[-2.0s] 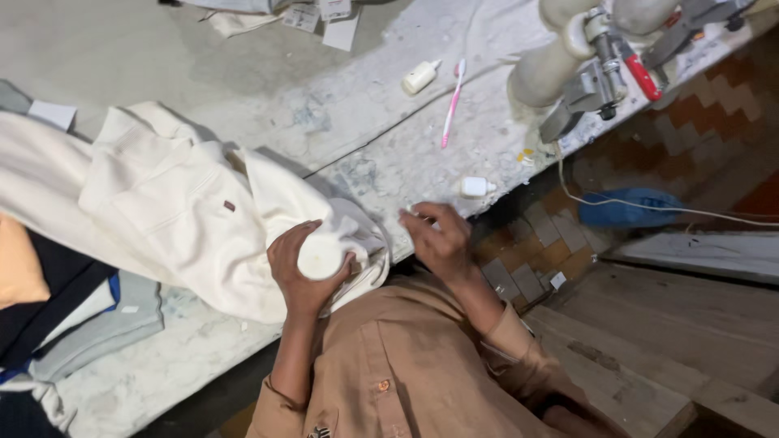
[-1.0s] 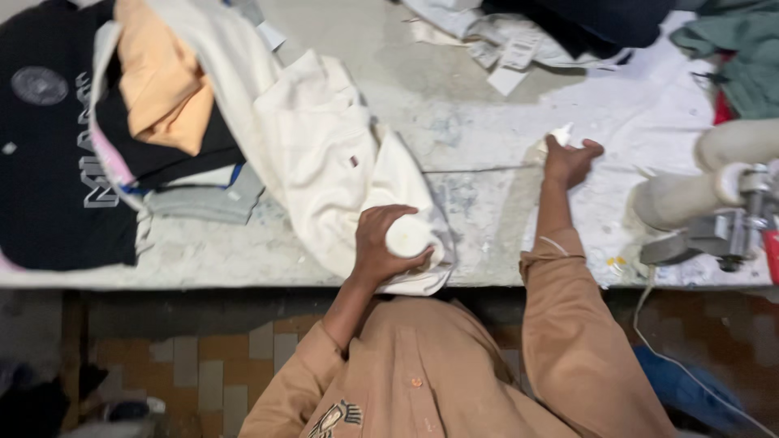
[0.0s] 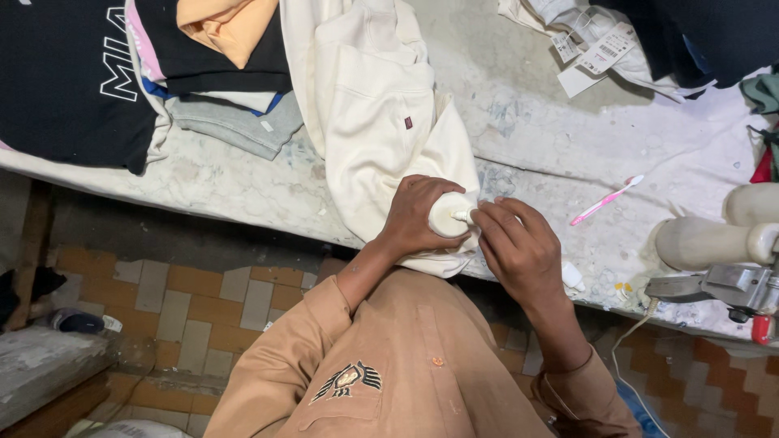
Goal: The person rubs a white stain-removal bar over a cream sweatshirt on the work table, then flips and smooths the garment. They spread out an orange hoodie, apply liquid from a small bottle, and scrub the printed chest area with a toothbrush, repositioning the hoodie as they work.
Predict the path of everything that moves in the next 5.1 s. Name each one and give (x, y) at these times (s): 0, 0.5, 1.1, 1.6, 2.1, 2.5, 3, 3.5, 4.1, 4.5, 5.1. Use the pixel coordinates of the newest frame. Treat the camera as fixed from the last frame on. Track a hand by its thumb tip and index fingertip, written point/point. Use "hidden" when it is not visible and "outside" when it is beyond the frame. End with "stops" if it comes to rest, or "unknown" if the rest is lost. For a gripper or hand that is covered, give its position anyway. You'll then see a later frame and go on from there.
cream sweatshirt: (389, 128) (387, 128) (395, 128) (416, 122) (422, 113) (428, 106) (425, 107) (422, 110) (418, 109) stops
small yellowish dropper bottle: (472, 215) (470, 214) (559, 207) (639, 221) (628, 215) stops
metal spray gun with plastic tank: (718, 268) (718, 268) (718, 268) (718, 268) (731, 263) (738, 269) (583, 395) (516, 407) (532, 425) (535, 430) (511, 420)
left hand: (465, 237)/(462, 191) (465, 236)/(459, 191) (471, 236)/(464, 195) (490, 208)/(481, 172) (497, 185)/(487, 148) (491, 181)/(494, 136) (482, 188)/(492, 147) (470, 173)/(492, 144) (475, 180)/(490, 142) (474, 177)/(488, 139) (472, 172)/(487, 136)
right hand: (485, 232)/(478, 211) (482, 229)/(476, 208) (547, 216)/(575, 191) (627, 208)/(667, 214) (692, 259)/(729, 275) (707, 272)/(725, 276) (587, 437)/(597, 410) outside/(544, 426) outside/(566, 437) outside (557, 436)/(540, 437)

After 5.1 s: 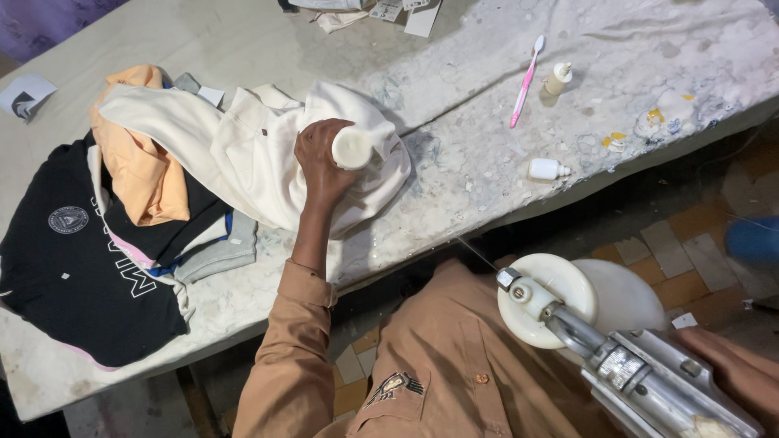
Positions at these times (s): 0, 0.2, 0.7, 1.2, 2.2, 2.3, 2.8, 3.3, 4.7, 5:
cream sweatshirt: (278, 151) (277, 151) (276, 150) (274, 151) (287, 146) (286, 144) (288, 149) (279, 154) (270, 164) (270, 165)
small yellowish dropper bottle: (557, 79) (557, 79) (557, 79) (557, 79) (557, 79) (557, 79) (557, 79) (557, 79) (367, 141) (363, 142)
metal spray gun with plastic tank: (606, 347) (609, 352) (619, 351) (636, 348) (670, 75) (655, 67) (679, 54) (681, 60) stops
left hand: (373, 159)/(352, 126) (375, 163)/(351, 128) (365, 164)/(349, 128) (371, 163)/(348, 127) (375, 172)/(351, 139) (375, 171)/(350, 138) (374, 180)/(350, 146) (377, 177)/(351, 144) (373, 178)/(342, 142) (374, 180)/(342, 143)
right hand: (678, 334)/(668, 347) (685, 336)/(668, 353) (690, 345)/(673, 349) (688, 354)/(683, 352) (663, 83)/(693, 64) (653, 76)/(680, 55) (640, 92)/(695, 88) (533, 157)/(551, 124) (361, 145)/(328, 143) (355, 145)/(324, 144)

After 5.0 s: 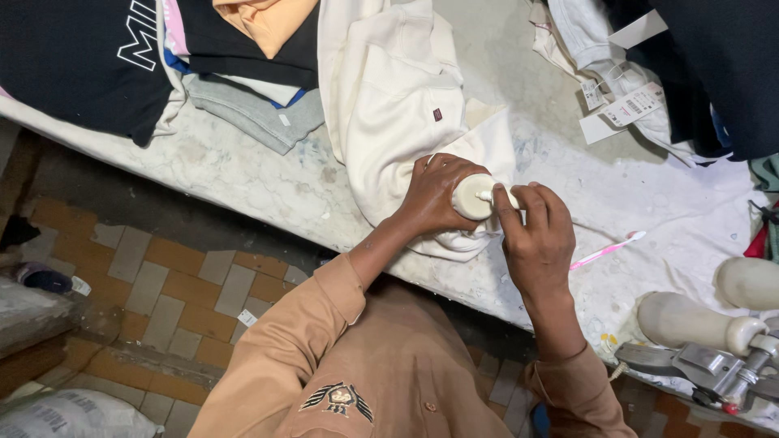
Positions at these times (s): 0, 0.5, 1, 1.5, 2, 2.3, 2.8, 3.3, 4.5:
cream sweatshirt: (408, 122) (408, 123) (412, 122) (435, 120) (450, 119) (448, 123) (426, 123) (423, 134) (417, 133)
small yellowish dropper bottle: (505, 198) (507, 200) (620, 255) (562, 236) stops
metal spray gun with plastic tank: (702, 347) (702, 347) (702, 347) (702, 347) (698, 343) (697, 343) outside outside outside
left hand: (475, 228)/(485, 177) (478, 229)/(486, 177) (475, 230)/(485, 180) (490, 218)/(507, 173) (501, 214)/(515, 172) (496, 217)/(508, 174) (476, 221)/(505, 185) (468, 227)/(502, 199) (466, 223)/(500, 195)
right hand: (516, 211)/(500, 187) (517, 211)/(501, 189) (602, 251)/(632, 247) (564, 256)/(603, 251) (657, 334)/(680, 343) (660, 335)/(663, 341) outside outside outside

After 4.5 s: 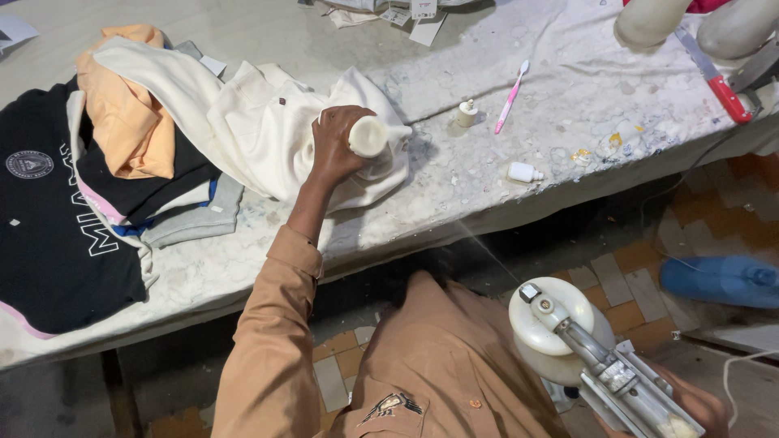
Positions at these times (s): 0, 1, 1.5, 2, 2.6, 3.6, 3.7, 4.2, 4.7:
metal spray gun with plastic tank: (590, 353) hidden hidden hidden hidden (587, 376) (588, 375) (589, 381) (594, 383)

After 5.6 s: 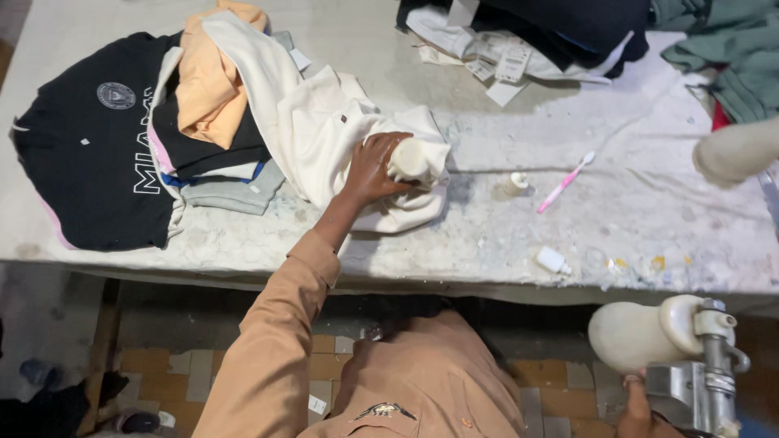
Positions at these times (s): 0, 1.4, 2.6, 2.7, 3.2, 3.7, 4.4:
metal spray gun with plastic tank: (682, 353) (655, 206) stops
left hand: (415, 190)/(409, 138) (376, 166)/(376, 157) (432, 197)/(440, 166) (432, 199)/(441, 168) (432, 195)/(434, 178) (418, 215)/(430, 195) (428, 200)/(439, 167)
right hand: (636, 365)/(650, 359) (481, 202)/(490, 190) (448, 193)/(446, 164) (457, 192)/(454, 161) (448, 204)/(451, 196) (447, 225)/(446, 218) (463, 271)/(467, 264)

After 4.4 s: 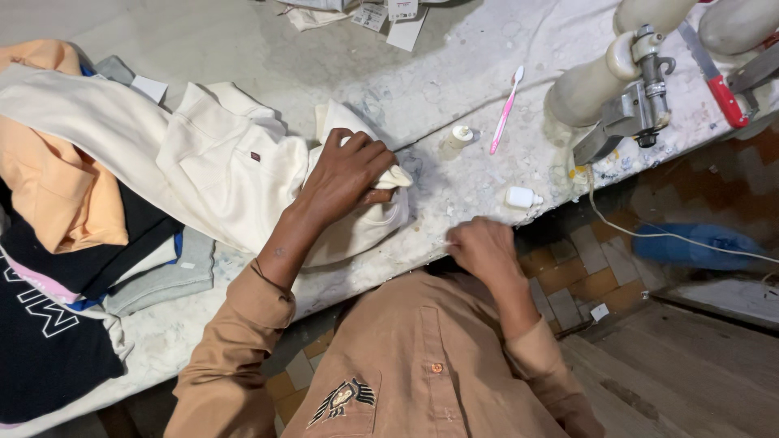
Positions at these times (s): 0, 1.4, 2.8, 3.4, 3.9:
cream sweatshirt: (243, 173) (235, 206) (135, 252) (162, 247) (92, 365)
open-necked beige plastic bottle: hidden (397, 179) (462, 208) stops
left hand: (391, 203)/(387, 163) (192, 289)/(213, 259) (30, 404)/outside (124, 269)/(72, 259) outside
right hand: (452, 244)/(452, 235) (390, 196)/(411, 160) (488, 131)/(492, 110) (290, 289)/(289, 250) (389, 226)/(385, 219)

